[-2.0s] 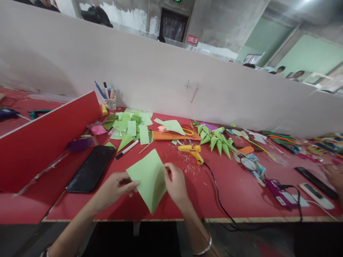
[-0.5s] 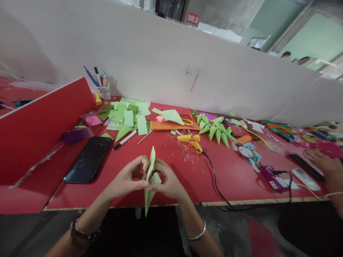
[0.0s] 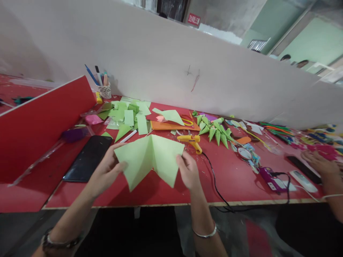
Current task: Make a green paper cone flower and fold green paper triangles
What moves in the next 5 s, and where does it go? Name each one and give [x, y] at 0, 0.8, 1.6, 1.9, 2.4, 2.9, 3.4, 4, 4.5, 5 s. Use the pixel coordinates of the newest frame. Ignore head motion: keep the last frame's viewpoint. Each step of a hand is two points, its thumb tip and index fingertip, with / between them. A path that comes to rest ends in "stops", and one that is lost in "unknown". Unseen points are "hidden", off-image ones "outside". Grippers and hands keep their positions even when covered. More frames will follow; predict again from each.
light green paper sheet: [152, 157] [149, 171] [151, 163] [151, 171] [149, 178] [150, 164] stops
left hand: [128, 161]/[127, 146] [141, 158]/[143, 161] [138, 152]/[133, 159] [130, 166]/[139, 159] [134, 183]/[142, 179] [135, 174]/[127, 180] [156, 193]/[163, 175] [146, 196]/[151, 177] [133, 197]/[141, 179] [116, 193]/[130, 182]
right hand: [176, 156]/[173, 160] [168, 174]/[168, 162] [171, 160]/[172, 167] [175, 165]/[169, 159] [167, 178]/[162, 177] [165, 172]/[170, 178] [164, 169]/[168, 176] [164, 168]/[168, 172] [147, 191]/[143, 178] [171, 182]/[166, 174]

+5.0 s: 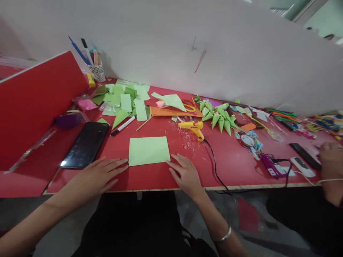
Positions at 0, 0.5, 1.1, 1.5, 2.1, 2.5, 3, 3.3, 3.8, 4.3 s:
light green paper sheet: [149, 151] [149, 150] [150, 149] [149, 152] [150, 159] [154, 161] [153, 163] [154, 164] [156, 162] [175, 162]
left hand: [116, 179]/[129, 168] [125, 170]/[131, 165] [134, 171]/[138, 163] [141, 160]/[145, 164] unknown
right hand: [171, 169]/[166, 161] [162, 155]/[160, 138] [161, 144]/[160, 141] [139, 180]/[138, 177] [173, 142]/[174, 137] [176, 146]/[178, 137] [174, 154]/[174, 148] [176, 157]/[174, 153] [177, 168]/[180, 155] [185, 169]/[186, 159]

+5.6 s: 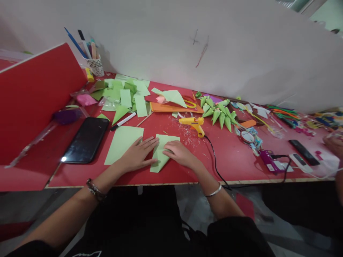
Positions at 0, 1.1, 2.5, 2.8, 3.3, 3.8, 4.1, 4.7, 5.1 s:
left hand: [158, 160]/[161, 142] [158, 166]/[159, 140] [156, 168]/[161, 156] [155, 168]/[162, 159] [152, 169]/[161, 153] [149, 170]/[162, 154] [149, 173]/[161, 153] [152, 169]/[162, 152] [151, 170]/[162, 152]
right hand: [162, 153]/[164, 153] [158, 144]/[161, 146] [159, 143]/[161, 146] [160, 143]/[161, 146] [160, 142]/[161, 144] [159, 175]/[152, 170] [161, 175]/[154, 170] [167, 170]/[160, 164] [181, 156]/[177, 149]

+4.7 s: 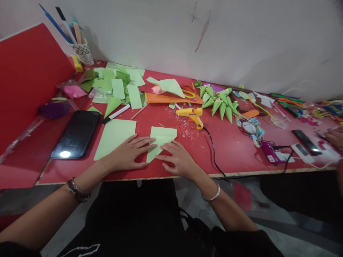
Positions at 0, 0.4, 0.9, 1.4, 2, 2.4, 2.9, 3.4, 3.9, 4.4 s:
left hand: [148, 163]/[158, 146] [147, 164]/[158, 146] [148, 164]/[157, 139] [150, 159]/[153, 137] [151, 161]/[155, 140] [151, 160]/[155, 141] [153, 163]/[163, 155] [153, 168]/[163, 153] [141, 172]/[150, 166] [155, 163]/[158, 151]
right hand: [163, 164]/[155, 158] [178, 150]/[174, 142] [163, 145]/[165, 131] [162, 139]/[164, 140] stops

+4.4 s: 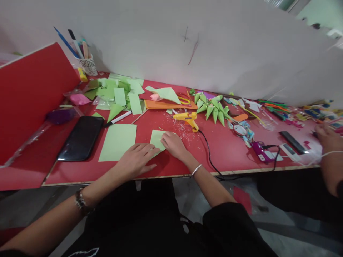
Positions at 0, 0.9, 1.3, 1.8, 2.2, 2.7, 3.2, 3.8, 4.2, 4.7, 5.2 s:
light green paper sheet: [158, 141] [158, 143] [168, 147] [162, 146] [161, 150] stops
left hand: [155, 162]/[158, 152] [144, 148]/[151, 147] [146, 147]/[154, 148] [152, 160]/[159, 157] [150, 163]/[155, 156] [152, 154]/[149, 153] [147, 153]/[141, 156] [146, 157]/[158, 155] [136, 158]/[151, 158] [132, 159]/[147, 157] [128, 159]/[143, 158]
right hand: [161, 140]/[162, 141] [172, 145]/[167, 145] [172, 152]/[167, 141] [167, 155]/[162, 150] [165, 159]/[161, 159] [162, 155]/[166, 158] [162, 154]/[168, 156] [164, 154]/[170, 156] [166, 153]/[168, 152] [158, 163]/[149, 157] [176, 164]/[164, 156]

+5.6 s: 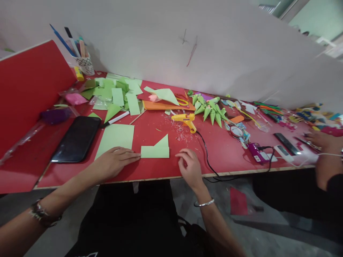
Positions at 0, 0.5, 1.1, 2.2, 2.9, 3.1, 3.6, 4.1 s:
light green paper sheet: [158, 149] [155, 149] [165, 150] [159, 149] [156, 148] [156, 148] [159, 150] [155, 149]
light green paper strip: hidden hidden hidden [170, 151] [172, 152] [172, 152] [183, 147] [144, 113]
left hand: [125, 162]/[141, 160] [129, 155]/[136, 145] [155, 152]/[158, 145] [161, 152]/[163, 147] [162, 159]/[167, 149] [162, 159]/[167, 149] [165, 157]/[167, 149] [136, 118]/[133, 123]
right hand: [180, 159]/[173, 155] [165, 151]/[158, 149] [170, 139]/[162, 142] [170, 147]/[170, 140] [175, 155]/[175, 148] [176, 156]/[175, 150] [183, 154]/[180, 150] [158, 157]/[159, 143]

